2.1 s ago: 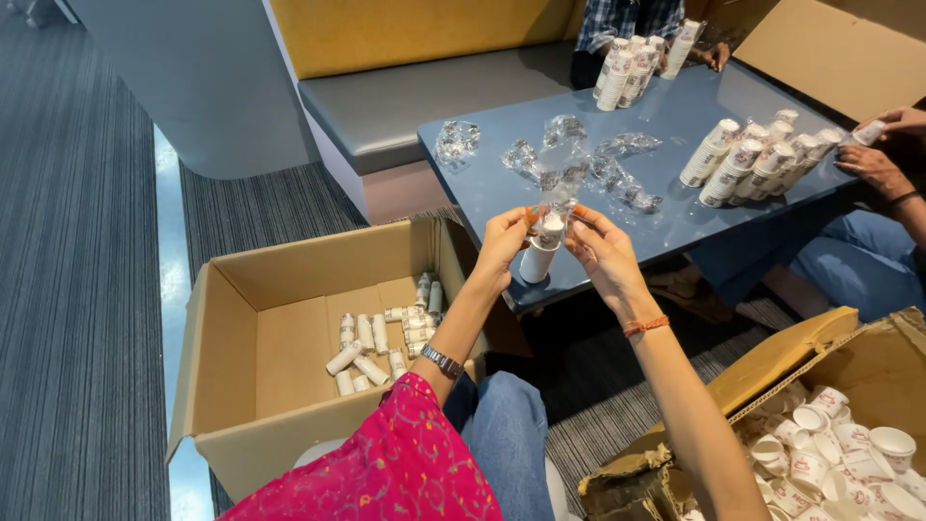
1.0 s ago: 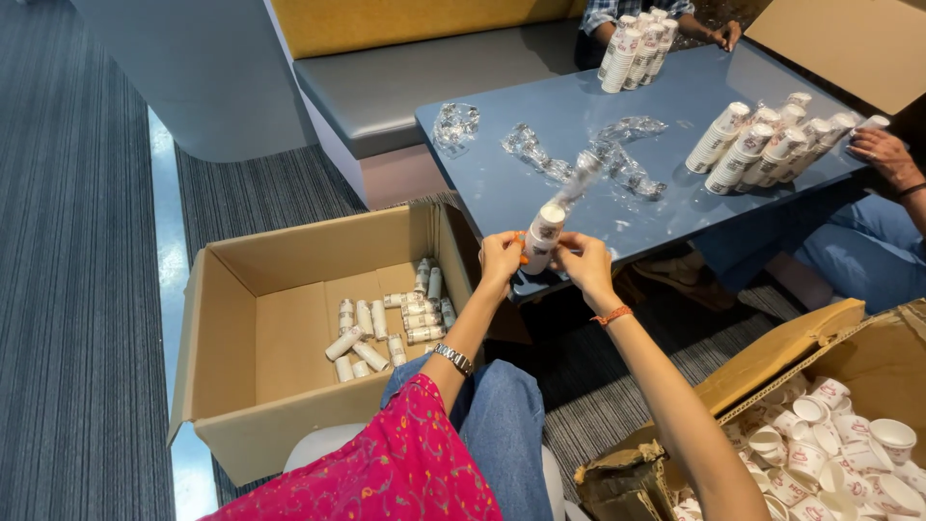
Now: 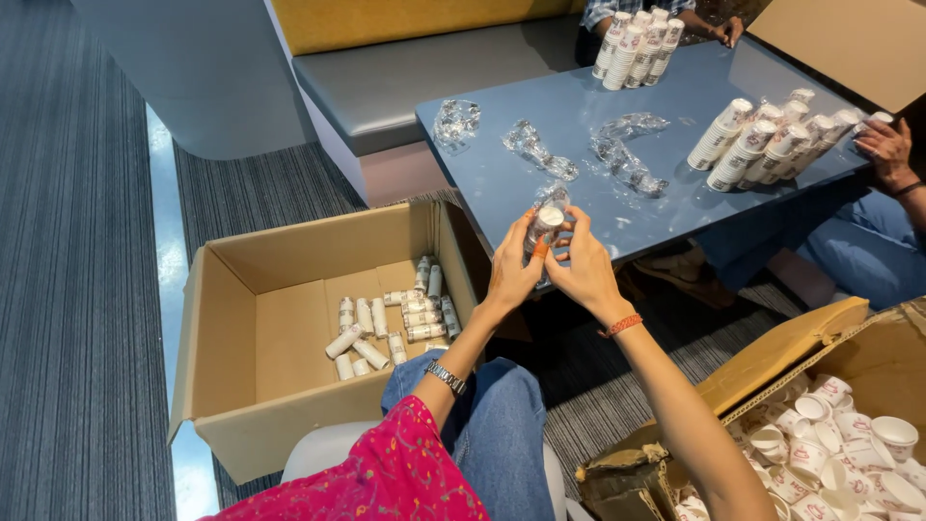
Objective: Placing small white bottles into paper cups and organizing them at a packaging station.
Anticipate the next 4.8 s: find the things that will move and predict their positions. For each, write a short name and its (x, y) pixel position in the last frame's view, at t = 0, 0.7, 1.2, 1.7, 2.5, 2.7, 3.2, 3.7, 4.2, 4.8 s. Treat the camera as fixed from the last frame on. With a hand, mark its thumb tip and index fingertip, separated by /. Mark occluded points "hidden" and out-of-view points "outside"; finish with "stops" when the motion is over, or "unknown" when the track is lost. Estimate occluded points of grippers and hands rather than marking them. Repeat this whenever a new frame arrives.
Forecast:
tall stack of white paper cups: (546, 232) (538, 235) (534, 232) (532, 232) (527, 227) (522, 236) (540, 232) (540, 239) (554, 220) (547, 246)
clear plastic sleeve: (548, 217) (539, 229) (536, 227) (532, 231) (527, 227) (521, 233) (538, 232) (538, 239) (554, 216) (548, 241)
left hand: (543, 239)/(534, 210) (538, 261)/(522, 224) (530, 273)/(516, 235) (527, 276)/(510, 234) (514, 271)/(504, 244) (506, 254)/(505, 239) (523, 208)/(515, 208) (543, 187)/(538, 189) (544, 193)/(540, 190) (557, 216)/(557, 204)
right hand: (544, 247)/(568, 206) (537, 270)/(546, 240) (523, 247)/(543, 219) (522, 254)/(540, 235) (518, 247)/(531, 245) (530, 231)/(548, 221) (567, 219)/(571, 220) (550, 235)/(561, 208) (541, 233)/(559, 224) (536, 243)/(551, 222)

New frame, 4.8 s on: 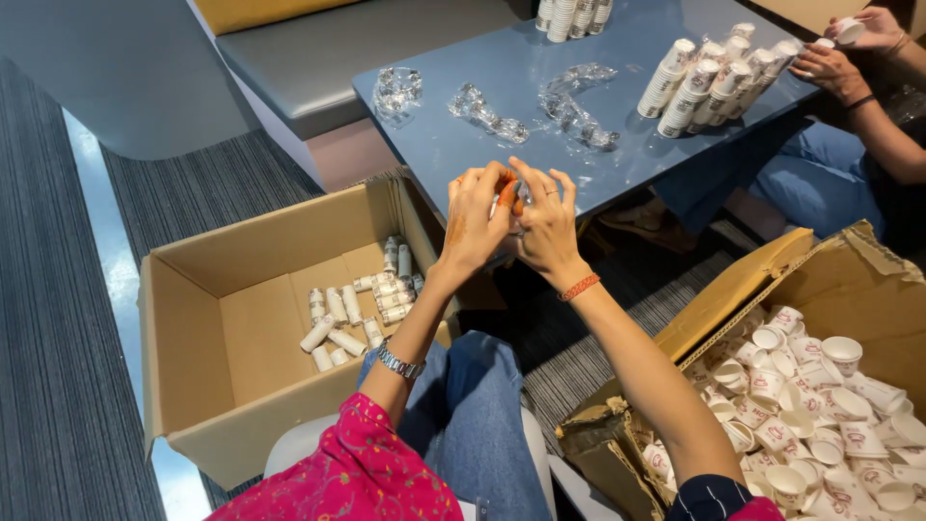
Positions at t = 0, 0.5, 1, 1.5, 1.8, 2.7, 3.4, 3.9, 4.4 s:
tall stack of white paper cups: (509, 224) (495, 214) (501, 231) (512, 220) (504, 223) (500, 233) (419, 276) (361, 347) (324, 287)
clear plastic sleeve: (509, 220) (493, 202) (503, 221) (512, 212) (505, 218) (499, 231) (419, 276) (361, 347) (324, 287)
left hand: (514, 193)/(513, 181) (473, 172)/(465, 158) (488, 200)/(482, 168) (504, 231)/(504, 197) (498, 236)/(500, 212) (491, 258)/(490, 214) (414, 279)/(396, 277) (344, 354)/(343, 356) (298, 290)/(308, 304)
right hand: (498, 223)/(510, 200) (493, 217)/(511, 188) (506, 203)/(513, 190) (512, 206)/(530, 190) (500, 223)/(510, 205) (487, 242)/(498, 212) (466, 269)/(454, 239) (470, 276)/(457, 256) (478, 289)/(466, 267)

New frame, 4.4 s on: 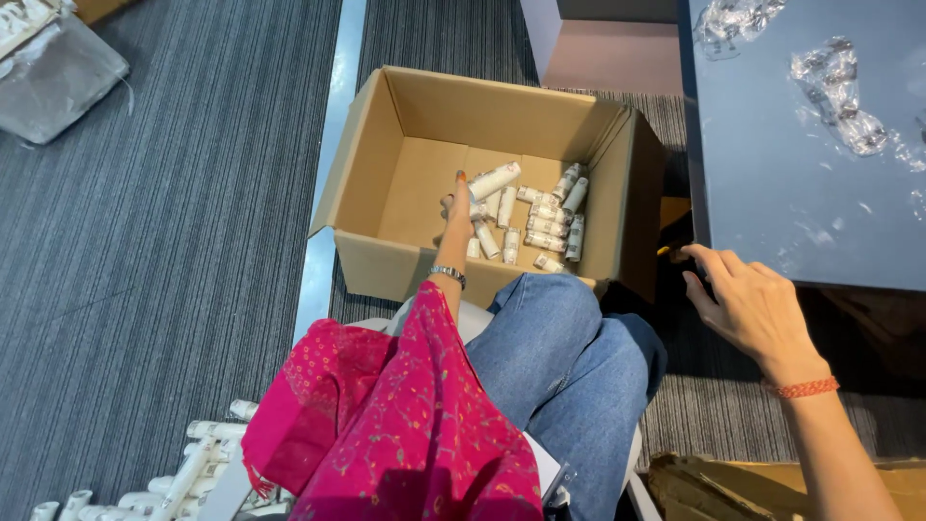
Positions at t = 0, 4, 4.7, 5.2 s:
tall stack of white paper cups: (489, 182) (455, 159) stops
clear plastic sleeve: (489, 182) (455, 159) stops
left hand: (467, 174)/(465, 191) (489, 281)/(486, 277) (490, 279)/(488, 276) (503, 259)/(503, 253)
right hand: (689, 277)/(692, 248) outside outside outside

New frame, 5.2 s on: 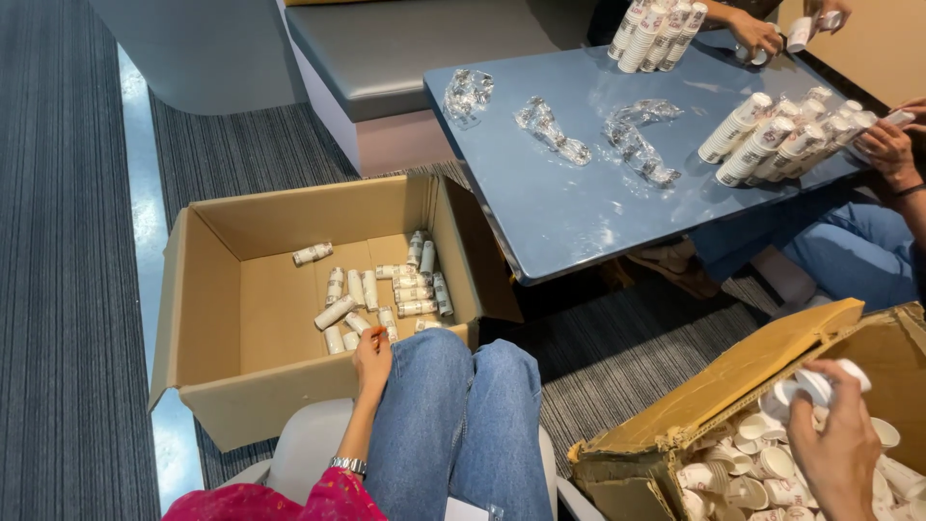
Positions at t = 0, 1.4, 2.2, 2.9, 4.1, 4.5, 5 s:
bunch of white paper cups: (819, 385) (558, 229) (547, 234) (550, 238) (558, 229) (551, 230) (541, 236)
left hand: (384, 334)/(383, 329) (554, 251)/(542, 220) (544, 255)/(537, 220) (544, 250)/(539, 227) (549, 254)/(540, 225) (545, 250)/(539, 224) (539, 248)/(537, 221)
right hand: (805, 396)/(821, 370) (576, 218)/(580, 193) (550, 249)/(565, 213) (547, 248)/(568, 224) (565, 226)/(596, 206) (547, 241)/(580, 207) (539, 251)/(562, 215)

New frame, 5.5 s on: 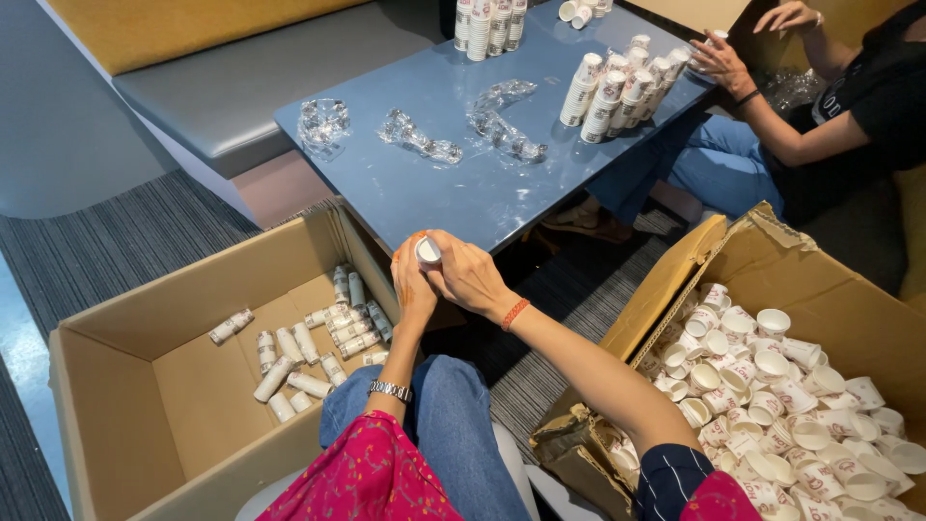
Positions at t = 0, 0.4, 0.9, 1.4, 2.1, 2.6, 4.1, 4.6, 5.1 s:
bunch of white paper cups: hidden hidden hidden hidden hidden hidden (757, 383) (653, 303) (455, 246)
left hand: (438, 259)/(427, 236) (434, 260)/(426, 236) (437, 265)/(427, 240) (445, 261)/(426, 240) (450, 264)/(429, 245) (454, 265)/(426, 243) (453, 263)/(427, 243) (451, 262)/(413, 236) (444, 262)/(408, 237)
right hand: (430, 269)/(433, 230) (428, 269)/(433, 230) (430, 264)/(437, 224) (429, 262)/(438, 222) (456, 249)/(469, 202) (784, 348)/(848, 327) (733, 393)/(776, 369) (630, 333)/(661, 292) (446, 268)/(459, 227)

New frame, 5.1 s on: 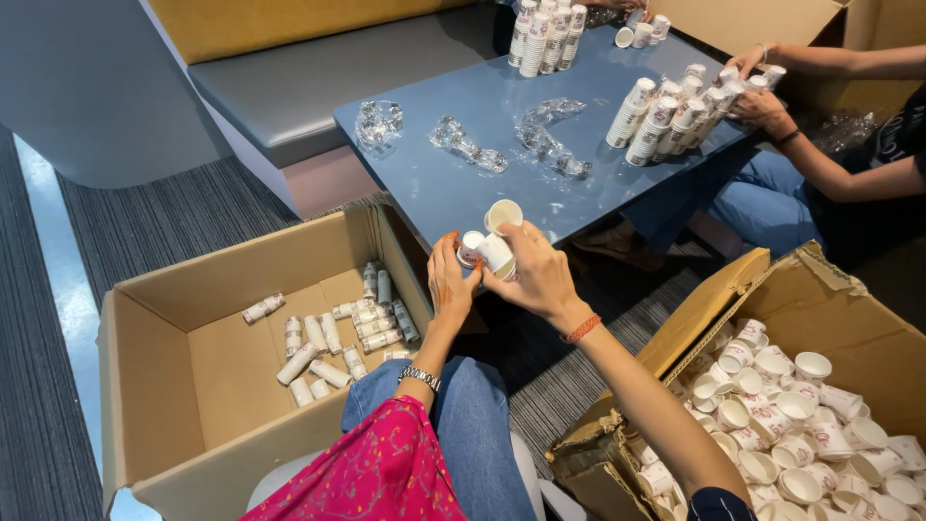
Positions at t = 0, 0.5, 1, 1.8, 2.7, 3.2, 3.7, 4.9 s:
bunch of white paper cups: (501, 242) (486, 265) (474, 291) (505, 264) (502, 261) (496, 264) (495, 267) (516, 267)
left hand: (483, 260)/(451, 231) (471, 275)/(442, 235) (427, 262)/(461, 261) (462, 223)/(445, 213) (473, 252)/(472, 241) (488, 261)/(490, 248) (470, 259)/(486, 250) (481, 244)/(458, 223)
right hand: (489, 263)/(506, 223) (484, 295)/(487, 251) (479, 324)/(472, 277) (498, 289)/(510, 246) (497, 279)/(508, 238) (492, 288)/(498, 240) (490, 286)/(498, 245) (496, 268)/(507, 256)

